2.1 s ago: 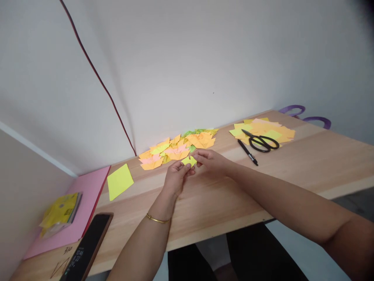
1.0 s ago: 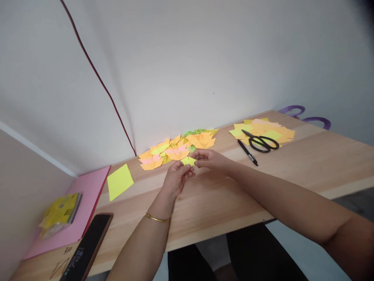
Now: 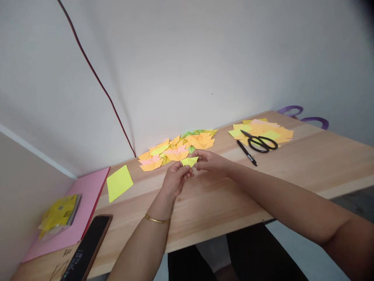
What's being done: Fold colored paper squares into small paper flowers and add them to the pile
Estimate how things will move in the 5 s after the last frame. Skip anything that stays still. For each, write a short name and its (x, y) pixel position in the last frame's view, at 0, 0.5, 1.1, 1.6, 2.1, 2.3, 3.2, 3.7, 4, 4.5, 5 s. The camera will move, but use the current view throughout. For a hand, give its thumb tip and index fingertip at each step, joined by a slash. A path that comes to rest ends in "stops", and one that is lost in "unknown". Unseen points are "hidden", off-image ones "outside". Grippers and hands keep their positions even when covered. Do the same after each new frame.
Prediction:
left hand: (191, 166)/(189, 167) (192, 167)/(189, 168) (190, 166)/(188, 166) (193, 167)/(191, 164) (192, 167)/(190, 162) (194, 169)/(192, 161) (189, 166)/(187, 162) (183, 161)/(180, 164) (178, 159)/(179, 164) (190, 166)/(190, 162) (180, 160)/(181, 164)
right hand: (195, 165)/(191, 160) (195, 158)/(200, 159) (200, 145)/(201, 149) (195, 154)/(198, 158) (193, 165)/(192, 161) (193, 164)/(193, 164) (194, 162)/(199, 164) (193, 165)/(197, 166) (192, 165)/(197, 166) (192, 163)/(195, 163) (194, 156)/(200, 158)

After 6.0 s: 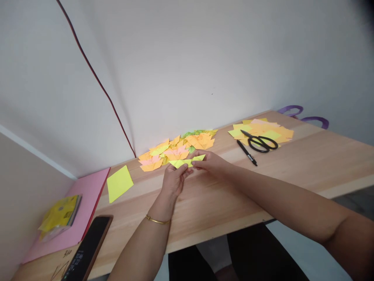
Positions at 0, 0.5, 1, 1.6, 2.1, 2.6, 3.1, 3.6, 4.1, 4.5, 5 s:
yellow folded paper flower: (186, 162) (184, 161) (180, 161) (183, 162) (183, 166) (181, 167) stops
black pen: (247, 153) (247, 153) (237, 148) (223, 140) (215, 166) (212, 170) stops
left hand: (188, 165)/(186, 161) (187, 164)/(183, 159) (184, 162)/(178, 160) (187, 164)/(183, 161) (192, 166)/(190, 165) stops
right hand: (193, 164)/(191, 159) (196, 163)/(195, 159) (240, 147)/(240, 143) (210, 144)/(206, 137) (195, 161)/(193, 159) (192, 166)/(191, 163) stops

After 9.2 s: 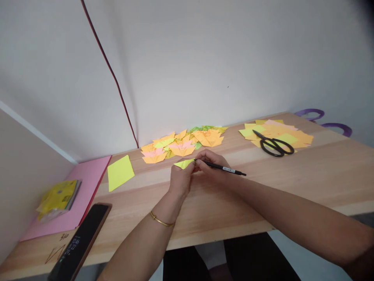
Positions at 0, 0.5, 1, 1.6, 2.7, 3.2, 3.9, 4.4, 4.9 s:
yellow folded paper flower: (185, 163) (185, 163) (186, 163) (185, 163) (186, 163) (184, 157) (194, 161) (189, 158) (193, 161)
black pen: (220, 167) (220, 167) (222, 166) (222, 166) (221, 166) (232, 152) (239, 153) stops
left hand: (197, 163)/(196, 160) (197, 162)/(195, 160) (197, 161)/(195, 160) (196, 162)/(196, 161) (197, 162)/(196, 161) (189, 158)/(184, 154) (198, 164)/(195, 161) (193, 159)/(189, 155) (199, 164)/(197, 163)
right hand: (198, 162)/(197, 161) (198, 162)/(197, 162) (200, 160)/(200, 161) (199, 161)/(198, 161) (199, 162)/(198, 162) (234, 142)/(228, 139) (205, 158)/(204, 153) (209, 152)/(209, 153) (203, 159)/(201, 161)

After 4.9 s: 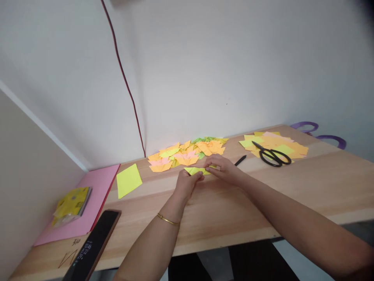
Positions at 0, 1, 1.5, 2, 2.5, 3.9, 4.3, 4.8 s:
yellow folded paper flower: (198, 170) (169, 154) stops
yellow paper square: (129, 180) (129, 180) (129, 180) (129, 180) (129, 180) hidden (127, 181) (164, 204)
left hand: (204, 172)/(202, 171) (208, 180)/(209, 177) (208, 181)/(210, 177) (206, 179)/(209, 178) (192, 169)/(194, 170) unknown
right hand: (207, 168)/(205, 170) (173, 152)/(174, 154) (171, 152)/(173, 155) (181, 150)/(180, 152) (243, 164)/(241, 158) (263, 169)/(264, 166) (263, 169)/(263, 166) (267, 167)/(265, 163)

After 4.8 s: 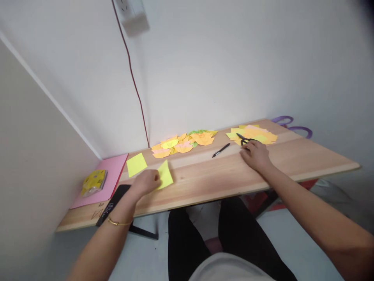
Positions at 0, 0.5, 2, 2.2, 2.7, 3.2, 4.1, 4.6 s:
yellow paper square: (164, 176) (203, 174) (211, 182) (211, 182) (211, 182) (211, 181) (213, 188) (213, 189)
left hand: (156, 181)/(156, 183) (212, 198)/(208, 185) (205, 186)/(200, 193) (205, 185)/(198, 191) (206, 183)/(197, 190) (205, 183)/(197, 190) (206, 187)/(197, 194) (207, 189)/(198, 196)
right hand: (243, 151)/(243, 148) (219, 204)/(210, 180) (231, 190)/(231, 193) (231, 190)/(232, 193) (232, 190)/(233, 193) (228, 189)/(230, 190) (234, 194)/(236, 198) (233, 198)/(231, 207)

